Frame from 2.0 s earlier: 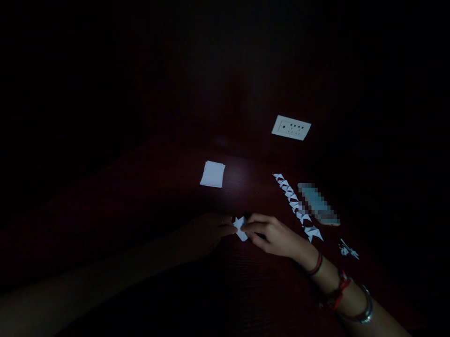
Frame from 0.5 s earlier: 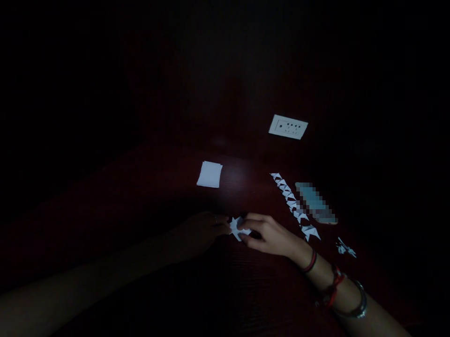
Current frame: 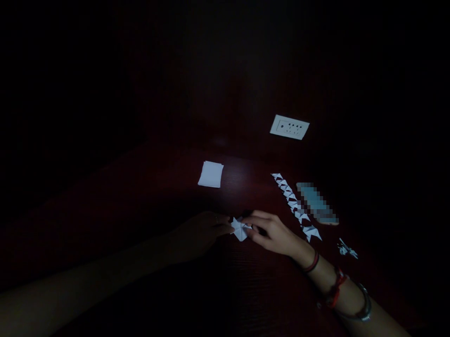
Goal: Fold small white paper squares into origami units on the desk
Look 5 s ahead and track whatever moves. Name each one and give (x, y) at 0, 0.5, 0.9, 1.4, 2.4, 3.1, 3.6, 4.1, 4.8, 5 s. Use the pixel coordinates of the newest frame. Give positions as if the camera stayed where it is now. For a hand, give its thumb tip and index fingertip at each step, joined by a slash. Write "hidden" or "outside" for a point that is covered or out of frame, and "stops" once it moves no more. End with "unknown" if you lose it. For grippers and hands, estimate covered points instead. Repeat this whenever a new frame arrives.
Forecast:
left hand: (216, 235)/(235, 229) (218, 235)/(237, 228) (217, 235)/(236, 227) (229, 245)/(239, 228) (227, 235)/(239, 233) (229, 227)/(233, 208) (227, 240)/(240, 235) (224, 234)/(238, 226) (224, 235)/(239, 228) (226, 234)/(239, 229)
right hand: (249, 231)/(240, 226) (249, 233)/(238, 230) (250, 233)/(241, 232) (254, 244)/(242, 230) (251, 242)/(245, 231) (249, 228)/(247, 209) (257, 233)/(246, 233) (257, 234)/(244, 230) (256, 235)/(243, 233) (259, 238)/(246, 238)

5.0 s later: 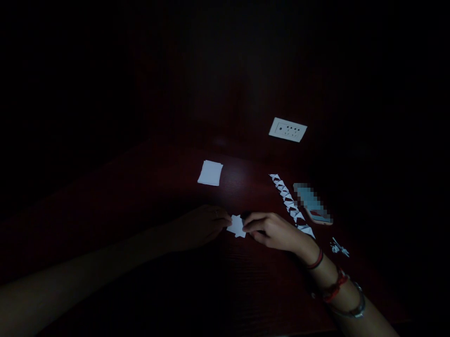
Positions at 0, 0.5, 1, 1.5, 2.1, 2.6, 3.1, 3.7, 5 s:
left hand: (222, 229)/(235, 225) (225, 243)/(238, 234) (228, 241)/(238, 237) (225, 236)/(237, 232) (224, 243)/(236, 232) (225, 243)/(236, 228) (226, 241)/(236, 229) (226, 238)/(237, 227) (226, 235)/(238, 226)
right hand: (253, 233)/(241, 234) (253, 233)/(242, 234) (254, 232)/(240, 229) (255, 233)/(241, 232) (252, 229)/(238, 221) (250, 230)/(238, 225) (251, 228)/(238, 222) (251, 228)/(237, 222) (248, 225)/(237, 223)

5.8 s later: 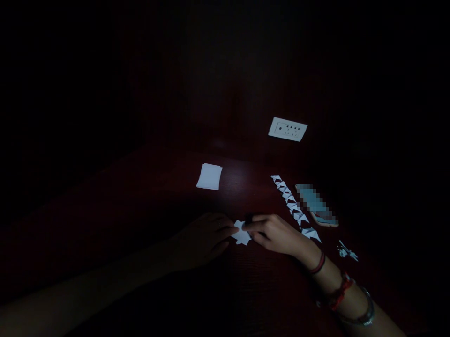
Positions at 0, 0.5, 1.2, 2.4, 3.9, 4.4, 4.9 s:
right hand: (253, 233)/(242, 234) (254, 234)/(242, 234) (250, 235)/(243, 225) (248, 231)/(250, 228) stops

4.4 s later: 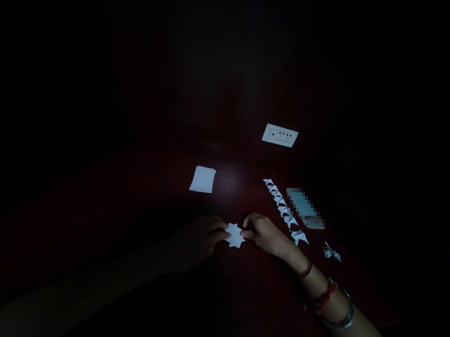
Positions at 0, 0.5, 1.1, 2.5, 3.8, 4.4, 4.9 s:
right hand: (241, 233)/(243, 231) (246, 234)/(244, 233) (240, 243)/(233, 239) (240, 236)/(241, 240) (240, 242)/(236, 244) (242, 237)/(239, 240) (242, 235)/(237, 237)

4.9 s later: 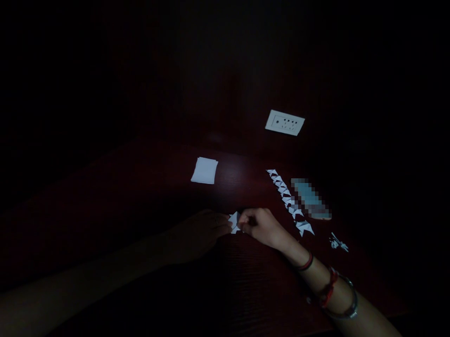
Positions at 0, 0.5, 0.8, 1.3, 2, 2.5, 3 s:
right hand: (245, 227)/(240, 229) (243, 227)/(238, 226) (243, 225)/(237, 229) (255, 238)/(240, 236) (255, 234)/(234, 232) (257, 235)/(243, 236) (252, 236)/(234, 233)

